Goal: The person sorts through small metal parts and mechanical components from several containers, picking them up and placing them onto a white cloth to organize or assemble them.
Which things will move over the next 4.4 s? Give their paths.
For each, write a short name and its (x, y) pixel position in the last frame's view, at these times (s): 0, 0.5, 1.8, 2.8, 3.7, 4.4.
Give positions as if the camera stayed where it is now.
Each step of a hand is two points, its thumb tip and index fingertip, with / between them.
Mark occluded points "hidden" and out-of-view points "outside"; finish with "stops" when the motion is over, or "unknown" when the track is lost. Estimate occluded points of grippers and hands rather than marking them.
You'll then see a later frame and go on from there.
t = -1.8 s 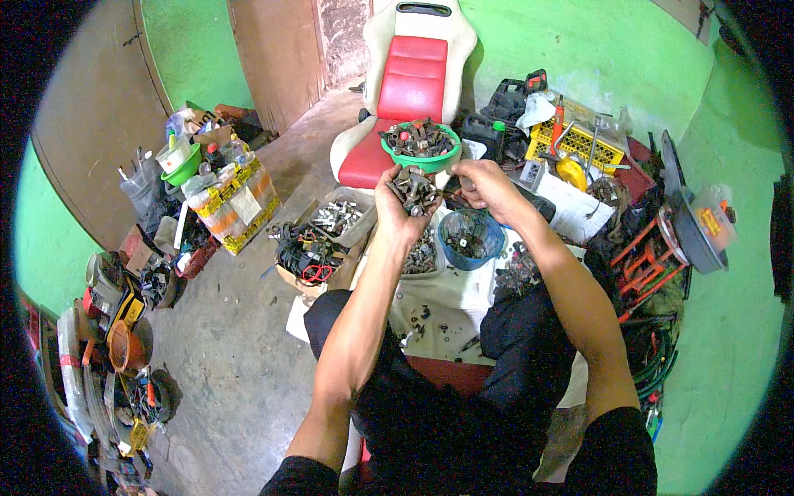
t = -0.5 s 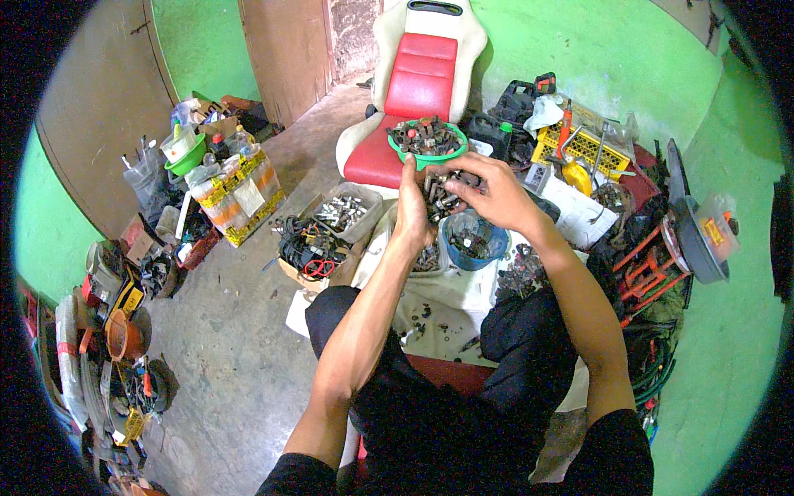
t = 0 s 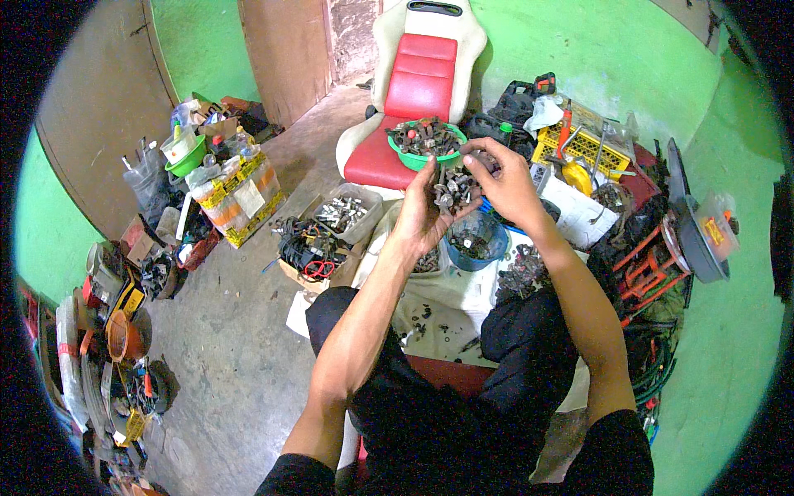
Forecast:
handful of dark metal bolts and small parts: (452, 187) (435, 167) (443, 183) (445, 187) (406, 201) (434, 171)
left hand: (430, 154)/(463, 157) (445, 181)/(442, 153) (469, 190)/(447, 165) (462, 193)/(451, 179) (420, 172)/(418, 187) (387, 141)/(432, 141)
right hand: (468, 162)/(468, 151) (453, 189)/(457, 165) (496, 138)/(488, 139) (473, 180)/(452, 174) (440, 199)/(431, 192) (438, 201)/(448, 167)

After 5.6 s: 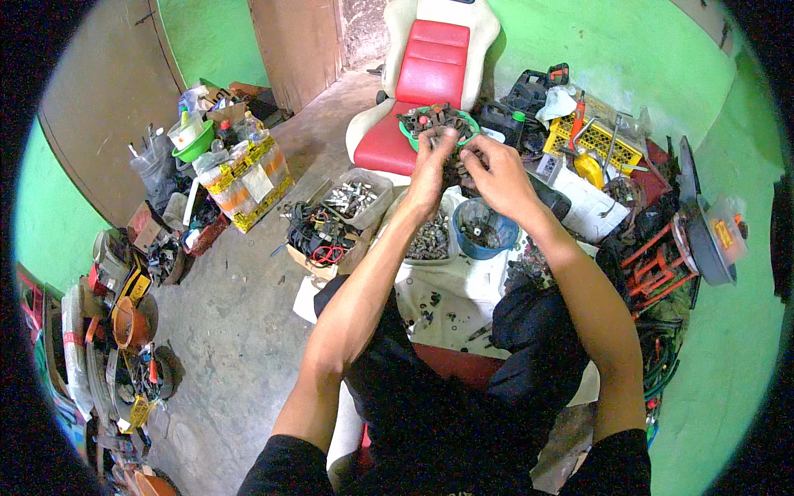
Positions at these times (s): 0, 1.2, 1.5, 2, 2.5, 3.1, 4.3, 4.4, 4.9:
handful of dark metal bolts and small parts: (454, 167) (458, 160) (455, 161) (461, 161) (459, 162) (456, 163) (454, 175) (452, 174) (411, 170)
left hand: (444, 127)/(450, 129) (479, 178)/(464, 142) (478, 179)/(465, 143) (482, 182)/(459, 135) (476, 182)/(462, 139) (482, 186)/(467, 141) (463, 202)/(468, 142) (460, 200)/(465, 140) (402, 143)/(421, 150)
right hand: (465, 154)/(468, 153) (476, 148)/(479, 143) (468, 162)/(473, 147) (500, 137)/(487, 142) (469, 170)/(478, 157) (471, 165)/(471, 164) (466, 162)/(462, 164) (471, 154)/(462, 164) (444, 208)/(438, 207)

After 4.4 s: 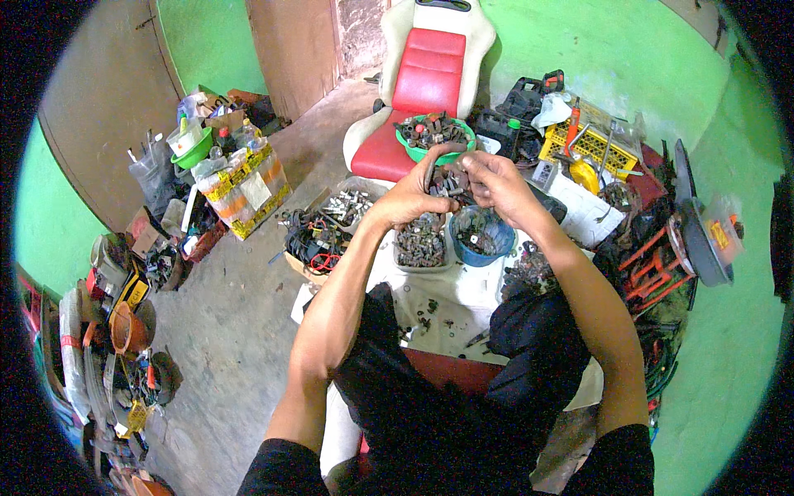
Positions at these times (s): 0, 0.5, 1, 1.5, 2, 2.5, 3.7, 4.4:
handful of dark metal bolts and small parts: (448, 182) (408, 178) (404, 162) (418, 171) (436, 172) (430, 161) (434, 158) (433, 176)
left hand: (456, 208)/(461, 149) (399, 151)/(417, 159) (383, 154)/(409, 141) (404, 149)/(429, 142) (405, 151)/(438, 150) (419, 140)/(443, 140) (416, 138)/(448, 133) (423, 137)/(448, 148)
right hand: (467, 162)/(458, 172) (440, 215)/(435, 214) (442, 187)/(440, 187) (431, 191)/(437, 154) (439, 180)/(450, 153) (446, 177)/(449, 154) (477, 152)/(463, 161) (449, 178)/(442, 162)

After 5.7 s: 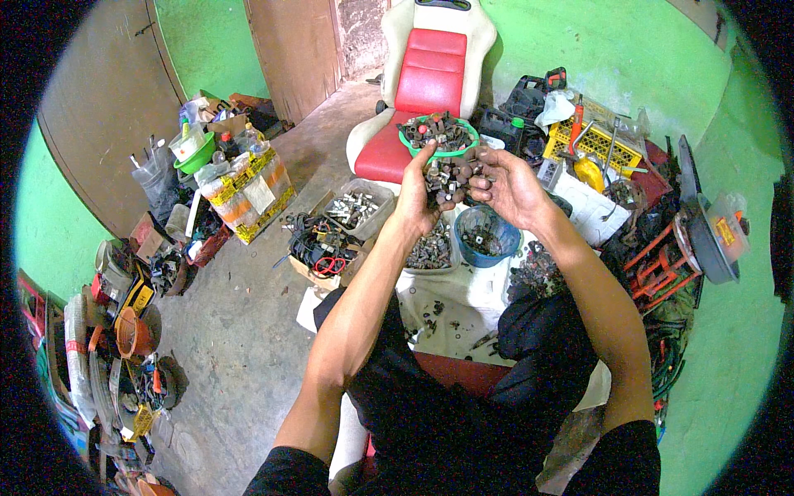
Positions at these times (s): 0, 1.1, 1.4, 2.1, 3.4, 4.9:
handful of dark metal bolts and small parts: (447, 180) (446, 182) (440, 182) (439, 177) (396, 209) (456, 192)
left hand: (432, 141)/(459, 158) (434, 142)/(459, 161) (430, 143)/(451, 158) (425, 140)/(453, 156) (406, 183)/(405, 200) (440, 170)/(463, 168)
right hand: (486, 154)/(469, 151) (475, 152)/(467, 152) (446, 183)/(452, 176) (476, 152)/(468, 160) (416, 265)/(406, 258) (461, 212)/(459, 168)

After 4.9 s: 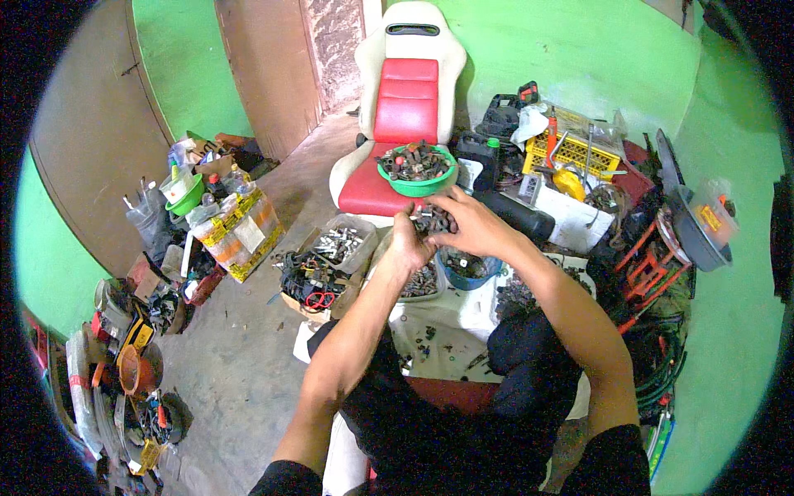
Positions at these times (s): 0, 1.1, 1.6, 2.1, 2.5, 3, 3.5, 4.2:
handful of dark metal bolts and small parts: (432, 222) (438, 207) (437, 213) (433, 182) (427, 182) (424, 179) (427, 182) (412, 181)
left hand: (414, 203)/(437, 199) (414, 187)/(441, 186) (422, 193)/(446, 193) (412, 174)/(441, 164) (406, 180)/(432, 168) (400, 175)/(423, 159) (401, 174)/(425, 158) (392, 181)/(410, 162)
right hand: (435, 242)/(430, 200) (458, 189)/(449, 194) (478, 213)/(481, 219) (453, 206)/(461, 189) (447, 205)/(452, 190) (464, 188)/(456, 187) (433, 207)/(445, 193) (456, 195)/(446, 198)

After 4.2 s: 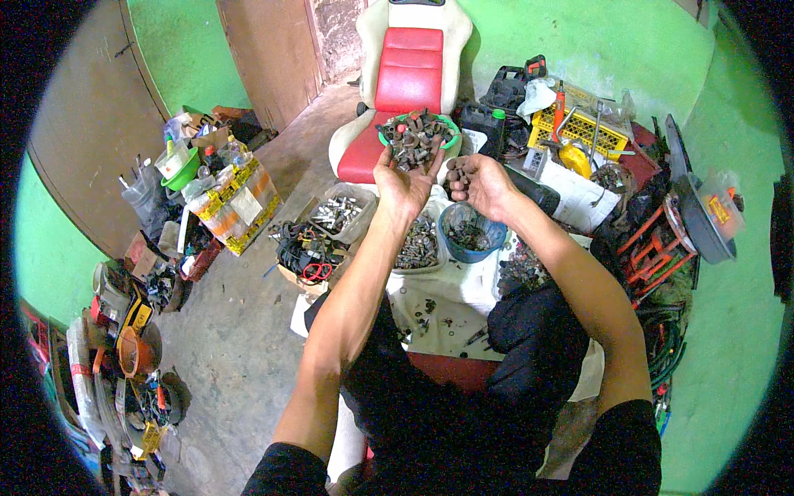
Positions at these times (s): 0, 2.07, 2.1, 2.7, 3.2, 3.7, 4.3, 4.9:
handful of dark metal bolts and small parts: (413, 146) (437, 167) (438, 167) (443, 171) (448, 175) (451, 177) (451, 188) (408, 202)
left hand: (392, 145)/(412, 127) (423, 145)/(443, 141) (423, 145)/(443, 141) (423, 144)/(447, 148) (422, 143)/(453, 151) (428, 141)/(461, 155) (438, 154)/(460, 171) (403, 177)/(418, 188)
right hand: (460, 162)/(449, 164) (447, 160)/(454, 149) (448, 160)/(454, 149) (448, 164)/(446, 148) (453, 145)/(452, 138) (466, 147)/(465, 150) (454, 170)/(455, 179) (445, 190)/(439, 192)

